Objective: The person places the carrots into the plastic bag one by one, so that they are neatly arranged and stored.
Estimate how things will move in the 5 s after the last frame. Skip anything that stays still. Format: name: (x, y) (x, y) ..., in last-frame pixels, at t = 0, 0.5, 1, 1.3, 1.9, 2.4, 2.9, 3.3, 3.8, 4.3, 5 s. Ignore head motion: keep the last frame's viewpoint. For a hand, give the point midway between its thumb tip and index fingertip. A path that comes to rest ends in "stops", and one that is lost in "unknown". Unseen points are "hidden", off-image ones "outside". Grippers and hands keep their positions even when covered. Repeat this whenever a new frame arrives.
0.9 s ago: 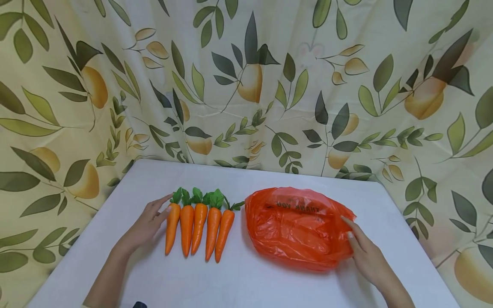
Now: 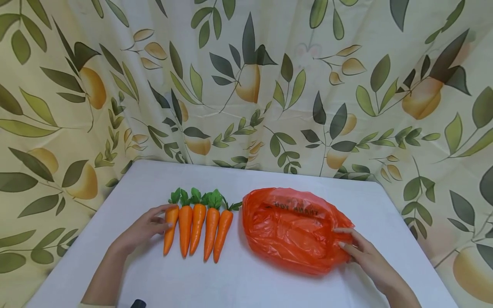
yellowish orange carrot with green leaves: (170, 224) (170, 225) (167, 222) (168, 214) (186, 200) (208, 194) (225, 194) (242, 195) (262, 200) (286, 209) (306, 220)
left hand: (185, 215) (186, 219) (183, 216) (183, 208) (201, 197) (222, 190) (239, 189) (256, 191) (276, 195) (301, 203) (322, 216)

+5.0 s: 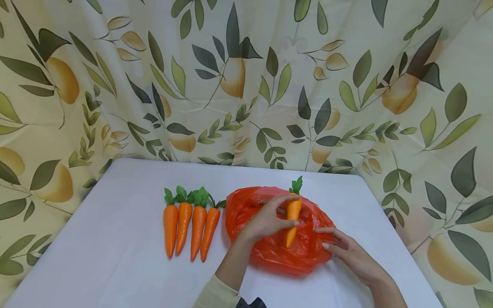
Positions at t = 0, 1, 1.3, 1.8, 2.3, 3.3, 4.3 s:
yellowish orange carrot with green leaves: (293, 216) (301, 235) stops
left hand: (308, 211) (316, 231) (317, 235) (316, 236) (316, 232) (314, 231) (288, 209)

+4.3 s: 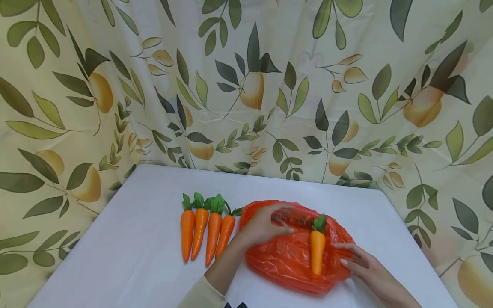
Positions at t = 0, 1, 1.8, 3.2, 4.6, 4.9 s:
orange carrot with green leaves: (187, 231) (187, 231) (187, 231) (186, 232) (205, 206) (214, 204)
left hand: (303, 219) (231, 202) (194, 213) (201, 222) (219, 197) (226, 194)

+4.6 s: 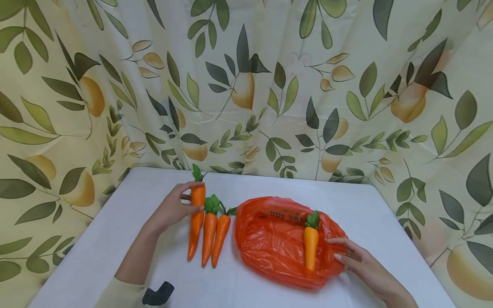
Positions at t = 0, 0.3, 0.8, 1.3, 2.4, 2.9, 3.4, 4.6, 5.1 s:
orange carrot with green leaves: (197, 204) (205, 202) (220, 198) (238, 198) (290, 219) (297, 223) (301, 238) (293, 243) (296, 245)
left hand: (213, 197) (220, 194) (235, 189) (253, 190) (304, 210) (312, 215) (316, 231) (309, 238) (310, 240)

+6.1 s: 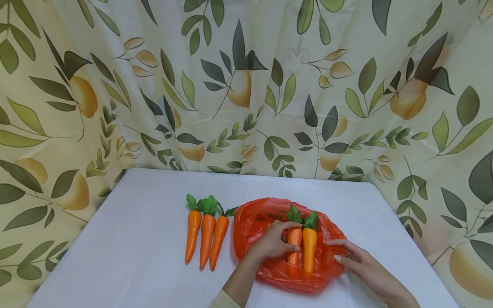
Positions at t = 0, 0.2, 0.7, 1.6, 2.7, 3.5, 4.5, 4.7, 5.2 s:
left hand: (309, 237) (309, 235) (304, 222) (280, 200) (225, 200) (204, 211) (208, 220) (207, 219) (205, 211)

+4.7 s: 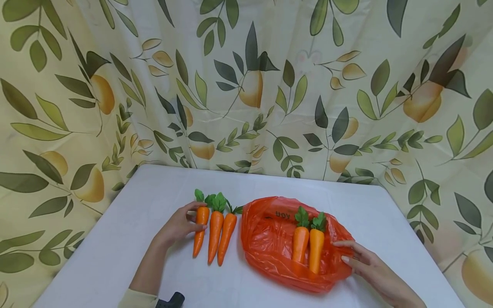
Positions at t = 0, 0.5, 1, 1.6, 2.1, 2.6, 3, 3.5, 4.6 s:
glossy orange carrot with green leaves: (200, 227) (198, 220) (201, 212) (216, 204) (228, 203) (253, 203) (264, 204) (279, 209) (293, 232)
left hand: (216, 216) (214, 208) (216, 199) (230, 192) (241, 191) (266, 191) (278, 193) (293, 199) (307, 225)

